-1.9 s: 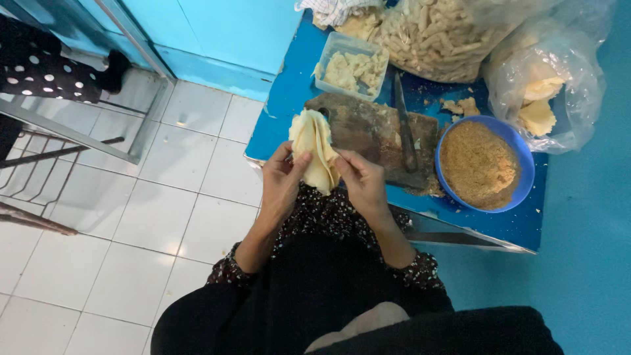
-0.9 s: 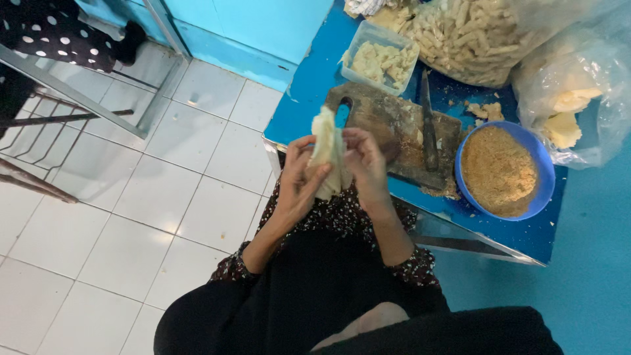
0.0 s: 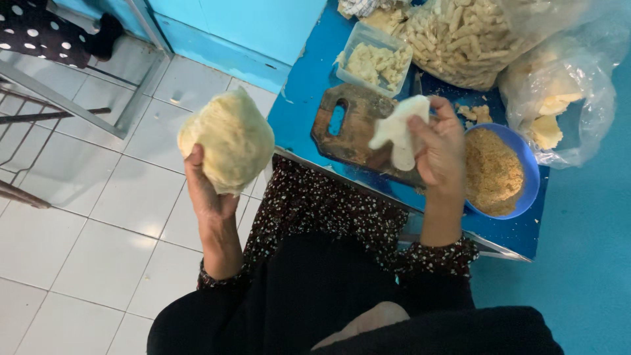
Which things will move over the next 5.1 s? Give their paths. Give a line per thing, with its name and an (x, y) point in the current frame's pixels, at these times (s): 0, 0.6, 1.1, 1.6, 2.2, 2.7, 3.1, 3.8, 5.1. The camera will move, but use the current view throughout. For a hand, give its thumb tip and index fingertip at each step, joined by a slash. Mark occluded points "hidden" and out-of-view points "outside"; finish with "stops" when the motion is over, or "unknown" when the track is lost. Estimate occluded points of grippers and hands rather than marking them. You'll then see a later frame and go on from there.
stack of round pastry wrappers: (229, 140) (244, 144) (304, 137) (265, 139) (257, 141) (259, 142) (268, 142) (311, 134) (318, 140)
thin round pastry wrapper: (399, 129) (373, 136) (374, 135) (375, 128) (366, 134) (368, 127) stops
left hand: (195, 147)/(211, 126) (215, 148)/(223, 128) (284, 136)/(300, 125) (230, 136)/(251, 121) (218, 141)/(238, 125) (219, 142)/(242, 125) (230, 141)/(254, 125) (320, 151)/(313, 128) (319, 162)/(315, 143)
right hand: (413, 118)/(424, 102) (399, 120)/(405, 93) (315, 176)/(322, 156) (353, 151)/(358, 148) (390, 112)/(386, 100) (391, 123)/(397, 100) (388, 133)/(391, 116) (333, 152)/(329, 147) (328, 163)/(327, 159)

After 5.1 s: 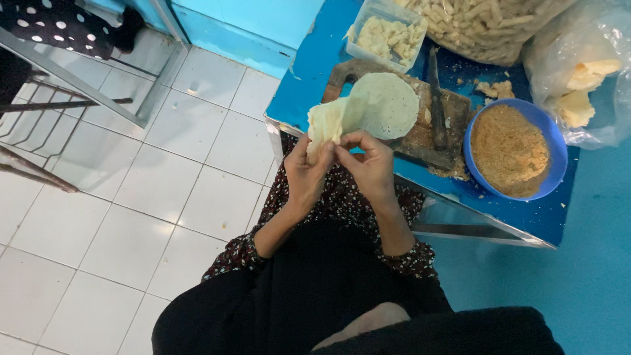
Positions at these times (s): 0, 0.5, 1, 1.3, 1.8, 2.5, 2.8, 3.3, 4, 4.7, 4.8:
stack of round pastry wrappers: (328, 123) (329, 131) (331, 129) (323, 132) (302, 131) (275, 138) (232, 130) (250, 135) (315, 143) (322, 139) (324, 136)
thin round pastry wrapper: hidden hidden hidden (353, 140) (355, 135) (393, 153) (462, 59) (382, 101) stops
left hand: (329, 145)/(326, 126) (319, 140)/(322, 125) (335, 147)/(326, 127) (314, 140)/(316, 124) (298, 138)/(291, 118) (245, 126)/(252, 112) (208, 127)/(214, 114) (230, 131)/(233, 120) (281, 134)/(309, 126) (323, 149)/(327, 130) (343, 165)/(329, 134)
right hand: (339, 147)/(338, 142) (354, 143)/(353, 142) (349, 143)/(353, 137) (364, 133)/(366, 135) (387, 127)/(375, 117) (418, 143)/(411, 129) (446, 77)/(457, 63) (401, 131)/(395, 125) (329, 176)/(340, 154) (348, 151)/(345, 148) (347, 155)/(345, 153)

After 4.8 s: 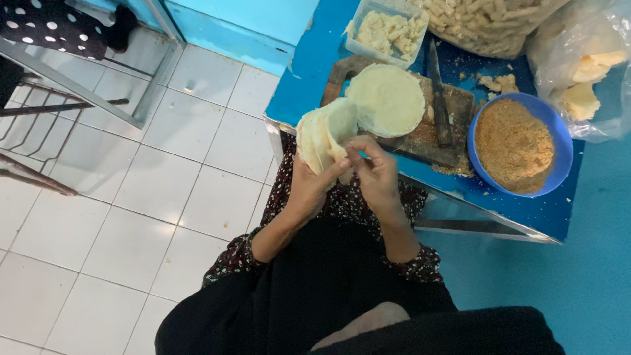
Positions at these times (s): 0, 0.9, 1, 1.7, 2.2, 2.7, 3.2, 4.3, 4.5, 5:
stack of round pastry wrappers: (324, 134) (327, 139) (327, 139) (322, 139) (329, 145) (317, 137) (322, 144) (311, 100) (304, 99) (304, 99)
thin round pastry wrapper: hidden hidden hidden hidden hidden (358, 150) (360, 151) (443, 157) (421, 142) (346, 149)
left hand: (344, 164)/(329, 132) (325, 151)/(325, 130) (324, 150)/(325, 130) (322, 146)/(316, 128) (328, 155)/(319, 137) (320, 145)/(312, 127) (346, 172)/(323, 137) (304, 98)/(270, 51) (323, 123)/(313, 92) (300, 119)/(352, 124)
right hand: (348, 153)/(346, 151) (353, 150)/(347, 149) (347, 158)/(345, 152) (354, 150)/(364, 133) (362, 145)/(367, 140) (379, 143)/(374, 129) (358, 153)/(362, 138) (475, 150)/(467, 134) (417, 141)/(425, 127) (373, 145)/(380, 119)

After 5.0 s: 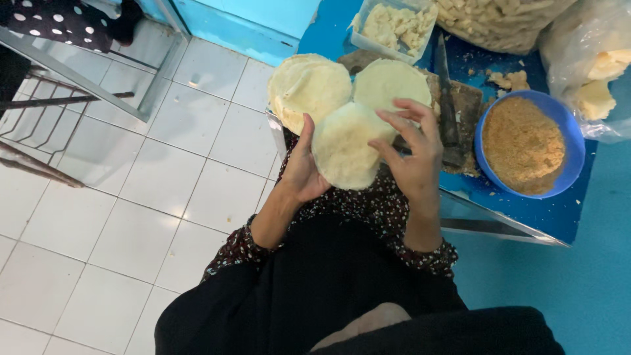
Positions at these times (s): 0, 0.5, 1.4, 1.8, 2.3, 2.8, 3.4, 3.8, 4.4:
thin round pastry wrapper: (350, 146) (362, 157) (354, 165) stops
left hand: (304, 115)/(356, 121) (332, 155)/(357, 143) (347, 161)/(353, 159) (353, 168)/(357, 167) (355, 170)/(358, 171) (360, 178)/(364, 169) (360, 173)/(359, 169) (360, 175)/(360, 170) (355, 166)/(358, 158)
right hand: (377, 142)/(385, 116) (389, 143)/(404, 121) (363, 165)/(370, 159) (366, 172)/(373, 165) (366, 172)/(374, 168) (370, 171)/(376, 165) (371, 173)/(374, 167) (372, 172)/(372, 166) (358, 184)/(362, 180)

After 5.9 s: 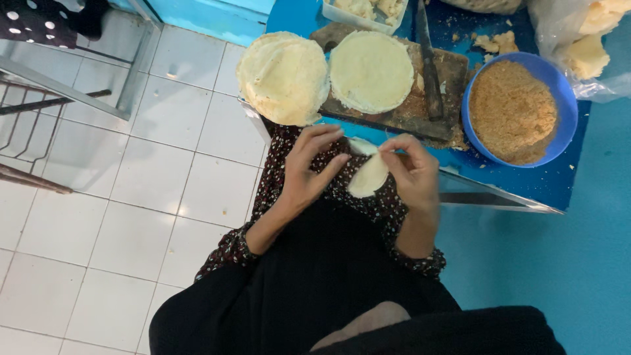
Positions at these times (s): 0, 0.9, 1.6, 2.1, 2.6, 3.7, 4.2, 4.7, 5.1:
thin round pastry wrapper: (369, 172) (351, 151) (350, 147) (352, 155) (357, 152) (414, 81) (372, 84) (391, 86) (387, 113)
left hand: (348, 161)/(343, 135) (357, 171)/(354, 157) (351, 162)/(347, 156) (344, 155)/(346, 152) (336, 133)/(336, 131) (363, 116)/(361, 106) (349, 105)/(353, 92) (356, 120)/(367, 106) (356, 122)/(355, 122)
right hand: (383, 154)/(384, 148) (360, 160)/(368, 150) (364, 157)/(365, 153) (357, 147)/(367, 136) (377, 130)/(386, 124) (431, 78)/(440, 60) (380, 120)/(390, 100) (369, 121)/(380, 113) (387, 119)/(404, 107)

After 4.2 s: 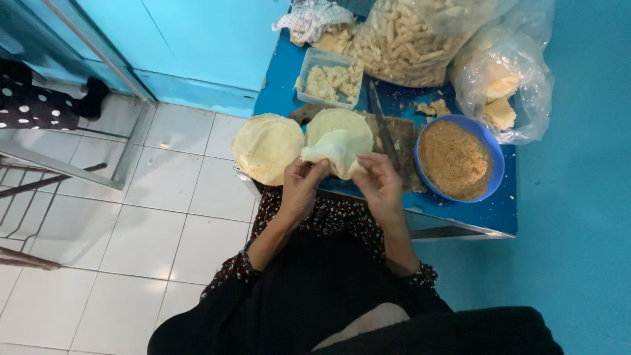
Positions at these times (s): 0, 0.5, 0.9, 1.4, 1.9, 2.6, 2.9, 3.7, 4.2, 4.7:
thin round pastry wrapper: (337, 155) (347, 160) (351, 175) (353, 171) (362, 173) (358, 180) (375, 170) (335, 131) (342, 125) (342, 125)
thin round pastry wrapper: hidden hidden (337, 186) (335, 181) (336, 178) (339, 182) (312, 164) (231, 167) (256, 153) (329, 152)
left hand: (327, 161)/(329, 150) (334, 173)/(342, 162) (334, 175)/(333, 175) (317, 165)/(315, 168) (332, 172)/(330, 168) (339, 169)/(336, 159) (286, 155)/(284, 151) (215, 155)/(219, 156) (257, 155)/(255, 147) (326, 129)/(325, 123)
right hand: (354, 172)/(360, 155) (344, 174)/(353, 167) (361, 170)/(372, 159) (362, 166)/(375, 144) (374, 173)/(378, 151) (358, 168)/(362, 163) (401, 154)/(397, 153) (345, 156)/(338, 149) (365, 158)/(360, 147) (343, 159)/(341, 125)

